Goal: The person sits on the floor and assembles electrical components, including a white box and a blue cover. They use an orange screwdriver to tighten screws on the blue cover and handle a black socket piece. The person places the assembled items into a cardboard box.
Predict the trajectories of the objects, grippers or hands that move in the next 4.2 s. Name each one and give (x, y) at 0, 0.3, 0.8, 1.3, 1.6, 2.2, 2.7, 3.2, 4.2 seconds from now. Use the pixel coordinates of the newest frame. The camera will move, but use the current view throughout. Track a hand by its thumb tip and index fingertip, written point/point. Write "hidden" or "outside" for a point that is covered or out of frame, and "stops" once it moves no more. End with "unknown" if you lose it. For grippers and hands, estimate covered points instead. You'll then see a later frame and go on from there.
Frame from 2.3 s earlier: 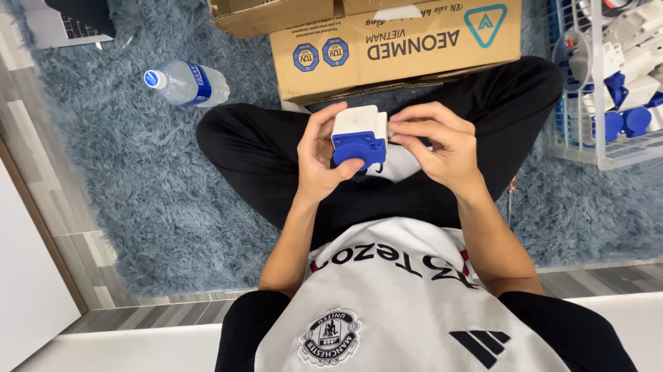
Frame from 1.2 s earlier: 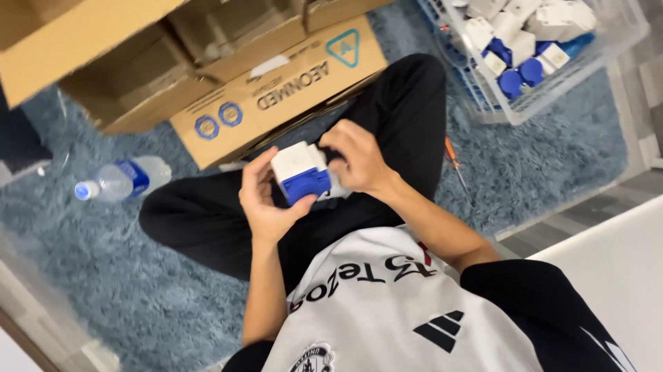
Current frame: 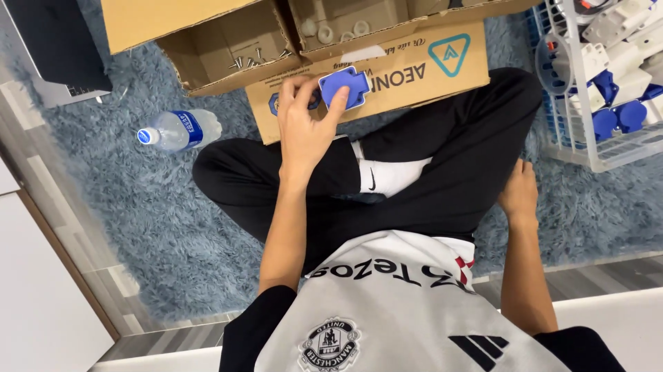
orange screwdriver: (514, 186) (516, 183) (610, 160) (499, 60) (407, 44) (350, 34) (392, 39) (479, 97) (470, 101)
small silver screw: hidden hidden hidden hidden hidden hidden (266, 47) (297, 108) (348, 131)
left hand: (344, 92)/(330, 81) (350, 109)/(322, 74) (355, 104)/(349, 82) (353, 103)/(345, 80) (353, 105)/(349, 82) (341, 94)/(358, 81) (359, 107)/(351, 86) (299, 120)/(285, 103) (365, 140)/(347, 106)
right hand: (497, 182)/(512, 164) (513, 176)/(517, 161) (634, 146)/(604, 153) (583, 70)/(554, 27) (472, 68)/(454, 39) (368, 57)/(372, 18) (443, 40)/(433, 36) (570, 105)/(536, 76) (535, 96)/(503, 53)

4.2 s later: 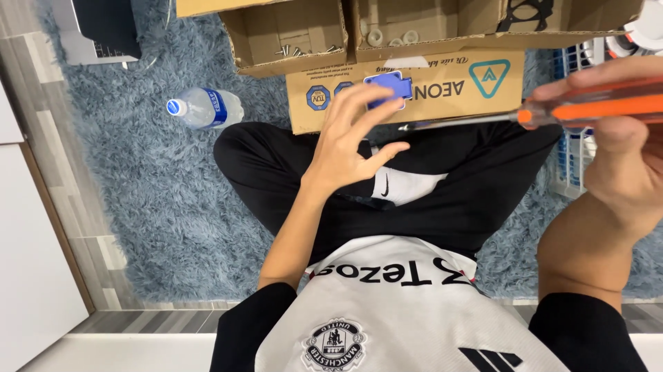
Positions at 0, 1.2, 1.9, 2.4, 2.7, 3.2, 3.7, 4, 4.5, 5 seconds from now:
orange screwdriver: (544, 114) (469, 67) (475, 62) (465, 60) (482, 58) (469, 63) (468, 60) (460, 67) (488, 66) (492, 65)
left hand: (407, 143)/(399, 106) (400, 122)/(397, 73) (401, 125)/(398, 78) stops
right hand: (612, 117)/(574, 76) (462, 81)/(468, 8) (437, 105)/(466, 13) (439, 91)/(457, 22) (405, 117)/(517, 50) (464, 94)/(457, 18) (463, 82)/(447, 37) (464, 94)/(451, 21) (414, 105)/(506, 52) unknown

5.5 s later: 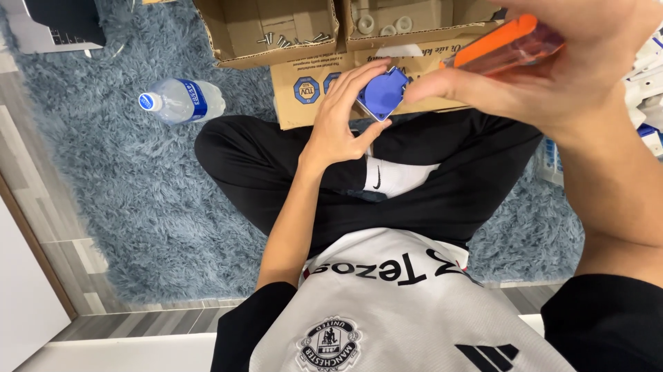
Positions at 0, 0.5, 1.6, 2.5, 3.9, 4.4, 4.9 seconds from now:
orange screwdriver: (491, 53) (468, 63) (469, 72) (527, 5) (415, 12) (526, 77) (524, 110)
small silver screw: hidden hidden hidden hidden (261, 26) (327, 76) (351, 115)
left hand: (393, 119)/(387, 68) (392, 118)/(386, 68) (392, 119)/(387, 70) (398, 121)/(380, 69) (403, 129)/(382, 71) (332, 110)/(320, 79) (349, 113)/(350, 106)
right hand: (407, 108)/(520, 37) (476, 83)/(456, 12) (460, 105)/(467, 26) outside (468, 9)/outside (611, 84)/(645, 63) (608, 109)/(642, 90)

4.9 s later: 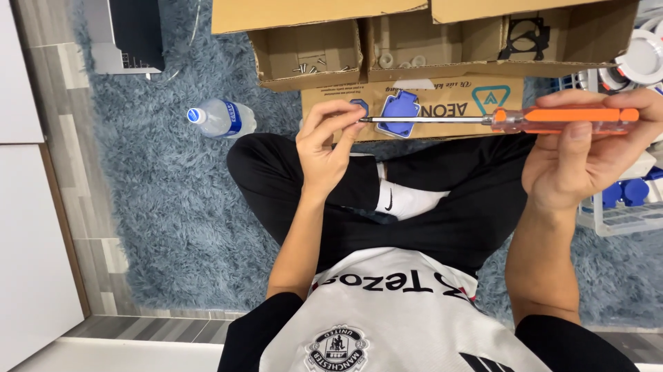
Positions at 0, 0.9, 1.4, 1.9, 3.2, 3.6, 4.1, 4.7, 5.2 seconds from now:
white socket box with blue cover: (399, 114) (399, 114) (399, 114) (401, 114) (409, 125) stops
orange screwdriver: (513, 121) (521, 125) (536, 129) (574, 119) (509, 94) (519, 95) (513, 98) (521, 101) (514, 99)
small silver screw: (363, 120) (364, 130) (377, 137) (428, 151) hidden hidden hidden hidden hidden
left hand: (362, 120)/(362, 113) (363, 135)/(359, 132) (373, 143)/(369, 139) (398, 142)/(419, 115) (415, 147)/(418, 112) stops
right hand: (583, 119)/(612, 104) (592, 118)/(610, 105) (596, 133)/(636, 106) (623, 117)/(596, 82) (498, 108)/(547, 50) (466, 115)/(541, 47) (509, 126)/(525, 46) (446, 134)/(530, 55) (504, 120)/(536, 40)

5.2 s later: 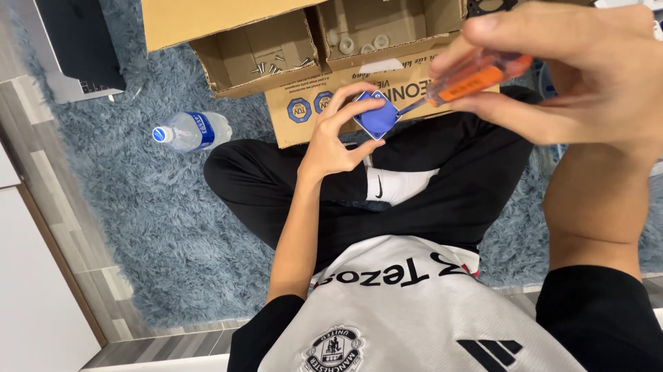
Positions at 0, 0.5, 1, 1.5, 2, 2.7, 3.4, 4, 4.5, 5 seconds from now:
orange screwdriver: (463, 83) (476, 82) (467, 95) (458, 89) (458, 95) (453, 91) (454, 101) (448, 99) (446, 101) (448, 92)
right hand: (460, 105)/(473, 17) (410, 119)/(474, 36) (477, 109)/(468, 43) (415, 114)/(459, 45) (469, 113)/(451, 49) (447, 109)/(443, 41) (404, 120)/(439, 63) (438, 115)/(448, 66) (448, 111)/(435, 67) (421, 119)/(456, 46)

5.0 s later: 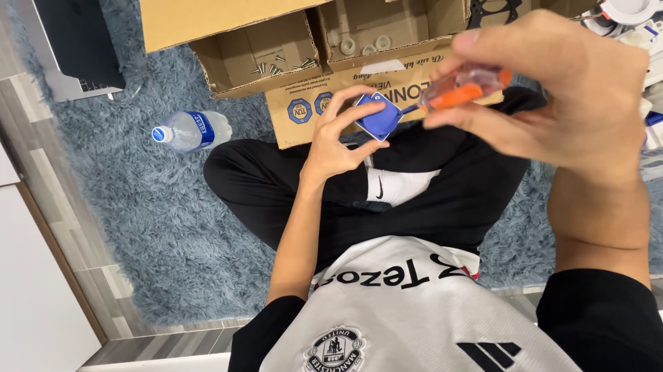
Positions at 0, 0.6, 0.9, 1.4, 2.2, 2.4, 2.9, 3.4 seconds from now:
orange screwdriver: (453, 91) (503, 59) (413, 33) (340, 28) (488, 90) (500, 117) (517, 134) (521, 129)
small silver screw: hidden hidden hidden (253, 44) (313, 97) (323, 126) (339, 148) (359, 154)
left hand: (389, 140)/(382, 105) (391, 140)/(381, 107) (391, 137)/(383, 107) (378, 119)/(383, 101) (333, 134)/(320, 106) (328, 140)/(318, 117) (342, 149)/(343, 142) (359, 154)/(358, 151)
right hand: (425, 119)/(462, 44) (592, 60)/outside (456, 38)/(454, 1) (366, 33)/outside (579, 97)/(559, 69) (587, 123)/(599, 88) (600, 138)/(628, 105) (576, 127)/(582, 96)

